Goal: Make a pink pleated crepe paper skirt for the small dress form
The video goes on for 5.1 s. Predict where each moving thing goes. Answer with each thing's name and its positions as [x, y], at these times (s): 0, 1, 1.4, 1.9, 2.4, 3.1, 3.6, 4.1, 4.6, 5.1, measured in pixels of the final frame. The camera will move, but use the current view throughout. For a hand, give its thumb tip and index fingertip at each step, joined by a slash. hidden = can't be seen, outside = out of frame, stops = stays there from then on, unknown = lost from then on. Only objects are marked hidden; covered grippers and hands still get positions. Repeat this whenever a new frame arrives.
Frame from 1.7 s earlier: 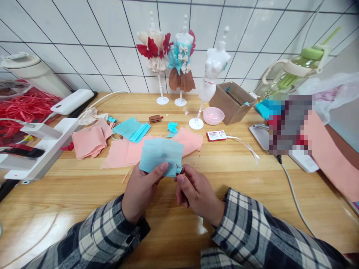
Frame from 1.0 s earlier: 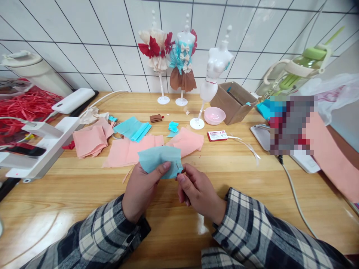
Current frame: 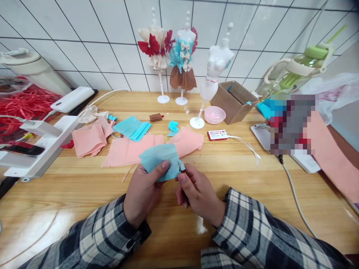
black thread snips: [183, 174] [182, 176] [183, 175] [183, 174] [179, 175] [178, 178] [173, 181] [176, 178] [178, 175] [179, 175]
left hand: [171, 162]/[168, 160] [174, 165]/[170, 160] [175, 165]/[172, 162] [173, 164]/[170, 159] [168, 161]/[165, 157] [169, 163]/[160, 152] [165, 164]/[161, 163] [168, 163]/[163, 163] [170, 164]/[167, 159] [171, 166]/[169, 161]
right hand: [179, 174]/[175, 181] [178, 177]/[172, 180] [178, 176]/[175, 183] [179, 176]/[177, 183] [178, 177]/[175, 183] [177, 177]/[175, 184] [171, 186]/[172, 194] [173, 182]/[173, 190] [175, 179]/[172, 184] [176, 177]/[173, 183]

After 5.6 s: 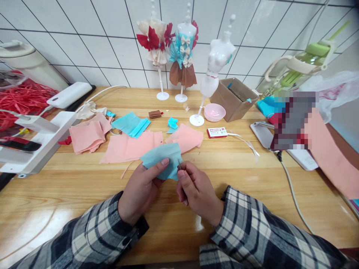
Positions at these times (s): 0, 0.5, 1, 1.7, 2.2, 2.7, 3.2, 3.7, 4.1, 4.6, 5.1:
black thread snips: [180, 170] [179, 169] [178, 170] [177, 170] [177, 171] [175, 175] [175, 176] [175, 176] [173, 178] [172, 178] [176, 172]
left hand: [170, 159]/[171, 159] [171, 162]/[171, 162] [170, 163]/[170, 163] [169, 160]/[170, 163] [168, 160]/[169, 162] [168, 163]/[168, 163] [166, 160]/[166, 161] [168, 164]/[170, 164] [167, 165]/[168, 165] [165, 166]/[167, 167] [168, 165]/[169, 163]
right hand: [178, 171]/[175, 179] [178, 172]/[175, 180] [176, 173]/[175, 181] [176, 173]/[174, 180] [175, 173]/[173, 181] [173, 176]/[171, 183] [173, 177]/[173, 187] [173, 177]/[172, 186] [171, 180]/[170, 188] [169, 184]/[171, 192] [174, 175]/[175, 184]

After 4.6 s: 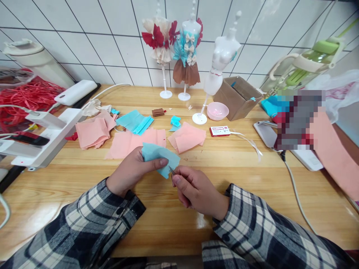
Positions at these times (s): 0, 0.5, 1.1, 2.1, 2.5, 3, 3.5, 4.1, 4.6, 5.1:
light blue crepe paper sheet: [161, 158] [162, 157] [167, 157] [171, 158] [170, 159] [165, 157] [169, 157] [168, 157] [162, 158] [161, 155]
black thread snips: [174, 174] [179, 168] [182, 165] [187, 164] [184, 165] [177, 171] [184, 164] [182, 164] [177, 169] [177, 168]
left hand: [168, 162]/[170, 163] [171, 161]/[172, 159] [174, 158]/[177, 157] [182, 165]/[184, 160] [174, 157]/[175, 157] [168, 154]/[167, 153] [172, 158]/[173, 156] [171, 155]/[173, 154] [165, 154]/[166, 156] [164, 147]/[169, 149]
right hand: [172, 179]/[174, 187] [177, 171]/[177, 180] [179, 168]/[177, 175] [183, 165]/[180, 172] [181, 166]/[181, 175] [174, 174]/[176, 183] [181, 167]/[182, 175] [179, 168]/[178, 174] [175, 174]/[178, 182] [174, 173]/[176, 178]

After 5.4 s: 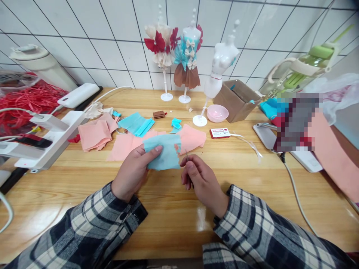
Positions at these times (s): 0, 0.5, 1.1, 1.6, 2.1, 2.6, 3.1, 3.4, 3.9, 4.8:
light blue crepe paper sheet: [162, 151] [159, 149] [159, 148] [161, 150] [173, 160] [154, 144] [152, 143] [157, 147] [144, 147] [129, 120]
black thread snips: [188, 165] [177, 172] [183, 165] [203, 151] [198, 160] [185, 158] [182, 161] [185, 159] [185, 168] [200, 160]
small blue paper cutout: hidden hidden hidden hidden hidden hidden hidden hidden [164, 151] [168, 173]
left hand: [164, 147]/[168, 146] [165, 149]/[157, 134] [164, 150]/[157, 140] [169, 153]/[166, 146] [185, 174]/[185, 174] [168, 152]/[163, 153] [167, 152]/[162, 150] [171, 155]/[167, 157] [149, 145]/[152, 148] [154, 168]/[178, 170]
right hand: [188, 161]/[182, 168] [174, 174]/[171, 180] [181, 167]/[179, 174] [191, 156]/[188, 158] [182, 162]/[183, 161] [185, 160]/[179, 168] [179, 165]/[176, 170] [181, 163]/[177, 168] [177, 172]/[177, 174] [171, 181]/[151, 173]

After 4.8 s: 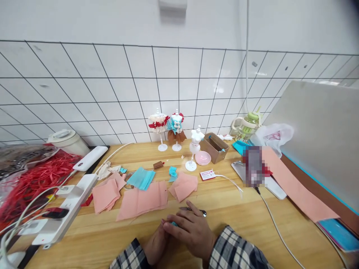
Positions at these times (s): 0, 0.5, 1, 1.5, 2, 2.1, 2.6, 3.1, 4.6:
black thread snips: [196, 211] [206, 197] stops
small pink crepe paper sheet: [185, 185] [185, 185] [185, 185] [181, 184] [171, 198] [168, 201] [172, 219] [177, 219] [177, 224]
small blue paper cutout: [174, 223] [171, 198] [168, 179] stops
left hand: [164, 221]/[182, 218] [178, 203]/[180, 195] [167, 187]/[171, 186] [148, 198]/[155, 193] [162, 207]/[175, 204] [169, 202]/[178, 208] [159, 210]/[172, 209] [177, 220]/[182, 219] unknown
right hand: [178, 231]/[163, 228] [219, 174]/[214, 164] [217, 143]/[216, 137] [193, 186]/[191, 179] [183, 203]/[182, 206] [181, 214]/[177, 215] [184, 221]/[187, 224] [187, 219]/[183, 219] [187, 218]/[186, 203]

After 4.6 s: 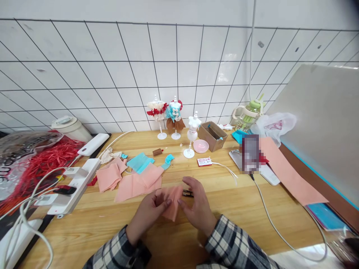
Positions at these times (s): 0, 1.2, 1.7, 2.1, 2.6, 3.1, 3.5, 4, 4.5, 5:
small pink crepe paper sheet: [172, 202] [181, 185] [184, 190] [183, 192] [183, 190] [182, 190] [181, 188] [182, 196] stops
right hand: [181, 197]/[181, 185] [190, 199]/[187, 200] [194, 205]/[190, 204] [193, 210]/[190, 206] [191, 199]/[194, 205] [191, 195]/[193, 200] [189, 205]/[185, 199] [191, 200]/[186, 194] [191, 201]/[187, 193] [190, 202]/[186, 202]

